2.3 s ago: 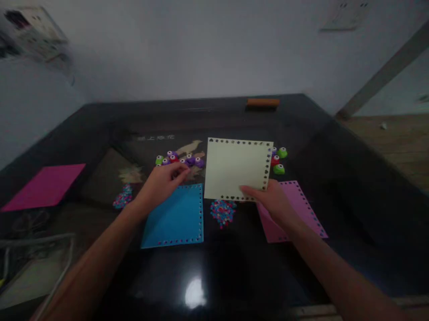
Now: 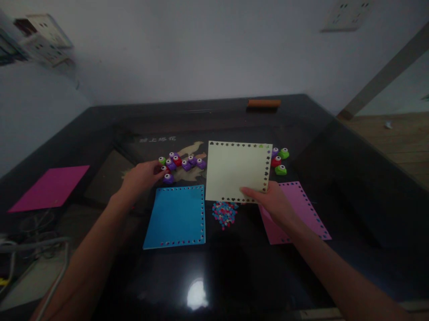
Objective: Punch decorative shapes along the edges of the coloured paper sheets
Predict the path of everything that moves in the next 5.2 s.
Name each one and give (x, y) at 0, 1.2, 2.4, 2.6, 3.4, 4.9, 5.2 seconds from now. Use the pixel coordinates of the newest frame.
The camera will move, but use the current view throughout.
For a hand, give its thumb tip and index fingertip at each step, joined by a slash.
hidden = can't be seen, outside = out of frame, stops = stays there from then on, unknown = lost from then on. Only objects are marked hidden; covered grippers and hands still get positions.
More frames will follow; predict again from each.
pale yellow paper sheet: (239, 172) (238, 172) (246, 163) (258, 157) (262, 156) (250, 162) (250, 162)
green craft punch: (162, 161) hidden (174, 152) (204, 173) (218, 186) stops
right hand: (242, 189)/(241, 181) (242, 189)/(242, 180) (247, 182)/(244, 180) (252, 178)/(250, 173) (249, 181)/(254, 166) (244, 187)/(244, 175) (244, 187)/(243, 178)

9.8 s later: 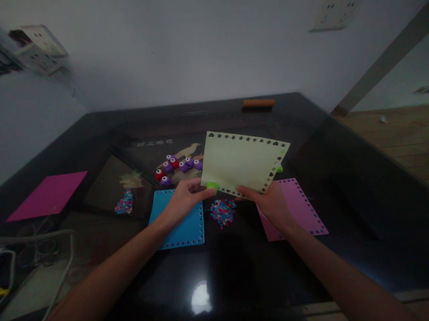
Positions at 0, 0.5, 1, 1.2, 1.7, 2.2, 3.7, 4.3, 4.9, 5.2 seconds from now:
pale yellow paper sheet: (243, 164) (243, 164) (243, 159) (241, 158) (245, 163) (247, 166) (254, 161) (252, 161) (250, 158) (255, 154)
green craft punch: (212, 186) (212, 186) (212, 186) (211, 186) (216, 191) (218, 192) (219, 214) (216, 208) (215, 202) (215, 203)
left hand: (217, 191)/(218, 183) (217, 191)/(218, 185) (216, 190)/(218, 183) (216, 189)/(218, 183) (221, 193)/(224, 186) (224, 195)/(226, 188) (215, 222)/(230, 208) (212, 217)/(226, 204) (217, 210)/(227, 201) (219, 212)/(228, 202)
right hand: (238, 188)/(238, 177) (238, 188)/(238, 178) (239, 187)/(239, 179) (241, 191)/(241, 180) (237, 192)/(235, 185) (237, 190)/(238, 177) (242, 183)/(237, 193) (243, 182)/(237, 190) (247, 178)/(245, 179) (253, 175)/(252, 171)

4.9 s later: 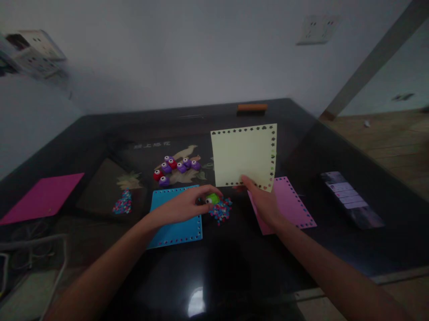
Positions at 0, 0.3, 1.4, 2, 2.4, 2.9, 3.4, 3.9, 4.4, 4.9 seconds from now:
pale yellow paper sheet: (245, 158) (250, 154) (295, 196) (293, 198) (293, 198) (291, 197) (292, 198) (291, 194) (286, 197) (281, 201)
green craft punch: (212, 199) (213, 199) (249, 166) (253, 160) (255, 158) stops
left hand: (215, 206)/(224, 197) (216, 207)/(224, 198) (252, 173)/(253, 166) (255, 165)/(255, 160) (258, 163)/(259, 158) (257, 160)/(257, 153) (270, 157)/(268, 168) (266, 172)/(261, 171) (262, 173)/(259, 174) (258, 177)/(255, 180)
right hand: (242, 176)/(241, 177) (248, 173)/(247, 170) (299, 218)/(295, 216) (300, 219)/(300, 223) (300, 219)/(299, 223) (299, 218)/(298, 221) (299, 219)/(297, 220) (307, 214)/(302, 216) (323, 212)/(321, 202) (318, 217)/(314, 204)

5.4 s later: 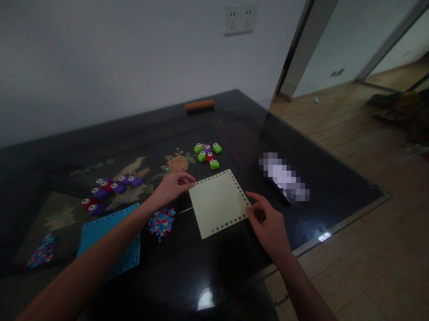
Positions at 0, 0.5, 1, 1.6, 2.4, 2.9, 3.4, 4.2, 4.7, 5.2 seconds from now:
left hand: (196, 184)/(195, 183) (197, 185)/(196, 183) (196, 184)/(197, 183) (196, 191)/(197, 184) (197, 194)/(198, 185) (197, 193)/(197, 188) (181, 194)/(184, 186) (91, 218)/(98, 212) (97, 229)/(100, 217) (102, 232)/(106, 214)
right hand: (249, 209)/(246, 195) (249, 209)/(243, 200) (248, 209)/(243, 199) (249, 208)/(245, 197) (250, 208)/(244, 197) (248, 207)/(243, 205) (248, 205)/(244, 201) (226, 200)/(224, 194) (137, 213)/(135, 207) (133, 226)/(134, 203)

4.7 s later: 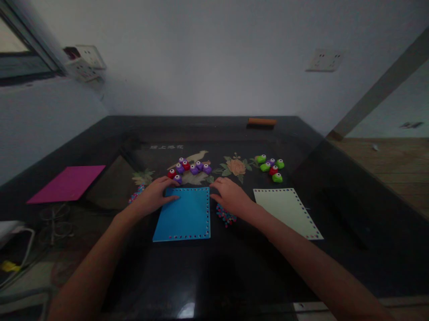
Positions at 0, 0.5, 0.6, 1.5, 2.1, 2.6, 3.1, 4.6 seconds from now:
bright blue paper sheet: (185, 212) (185, 212) (185, 212) (185, 213) (184, 211) (186, 203) (204, 184) (208, 183)
left hand: (179, 195)/(180, 187) (178, 200)/(181, 187) (178, 200)/(180, 187) (175, 195)/(176, 190) (175, 189)/(174, 188) (175, 181)/(172, 180) unknown
right hand: (212, 195)/(210, 190) (202, 204)/(205, 186) (202, 204)/(204, 186) (203, 205)/(206, 189) (203, 202)/(205, 188) (204, 192)/(206, 192) (219, 172)/(222, 174) (223, 169)/(228, 171)

